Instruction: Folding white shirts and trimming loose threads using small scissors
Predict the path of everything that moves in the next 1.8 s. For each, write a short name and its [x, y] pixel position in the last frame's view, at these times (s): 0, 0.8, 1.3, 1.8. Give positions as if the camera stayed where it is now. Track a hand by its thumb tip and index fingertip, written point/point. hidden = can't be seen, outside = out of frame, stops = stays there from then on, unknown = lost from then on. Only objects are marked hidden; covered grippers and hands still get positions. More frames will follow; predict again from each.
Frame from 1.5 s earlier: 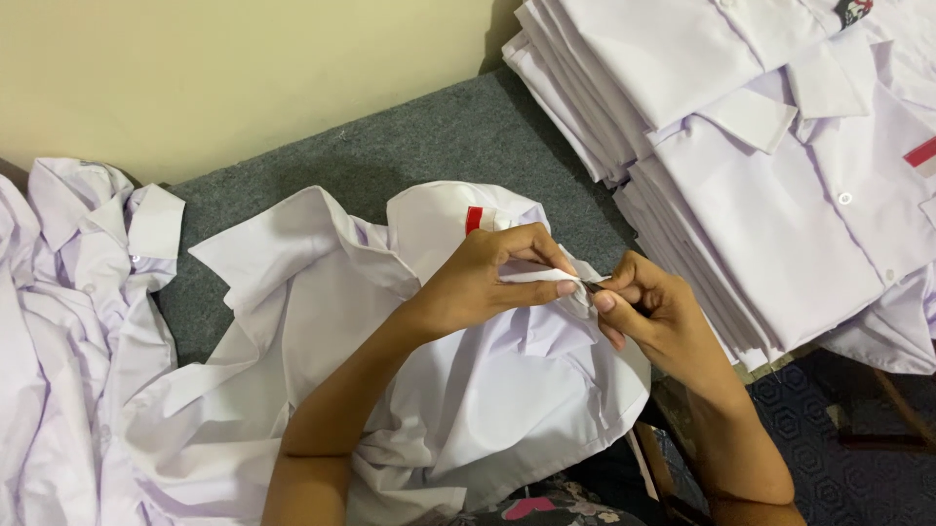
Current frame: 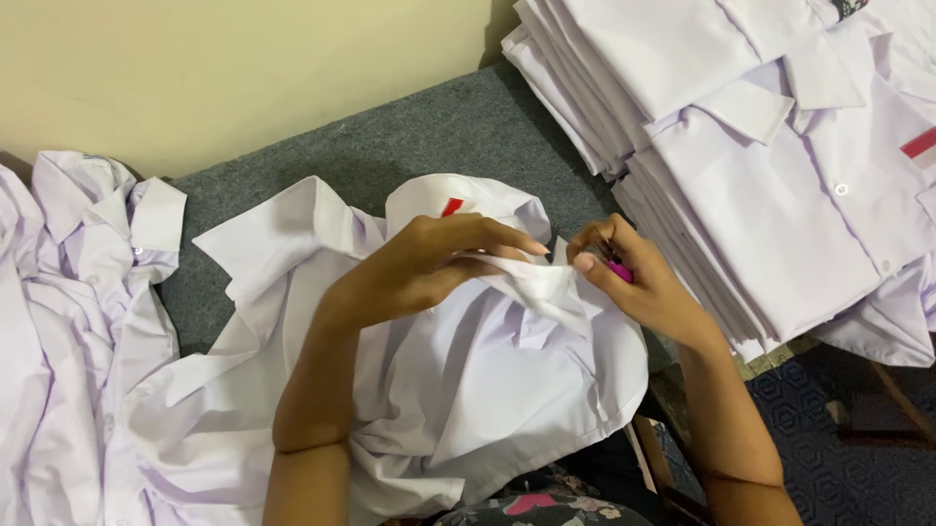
small pink-handled scissors: [616, 267] [638, 287] [633, 287] [625, 296]
left hand: [498, 268]/[536, 252] [515, 262]/[514, 211] [460, 205]/[529, 160] [558, 274]/[556, 279]
right hand: [576, 258]/[592, 256] [582, 273]/[625, 275] [586, 274]/[619, 280] [576, 296]/[573, 269]

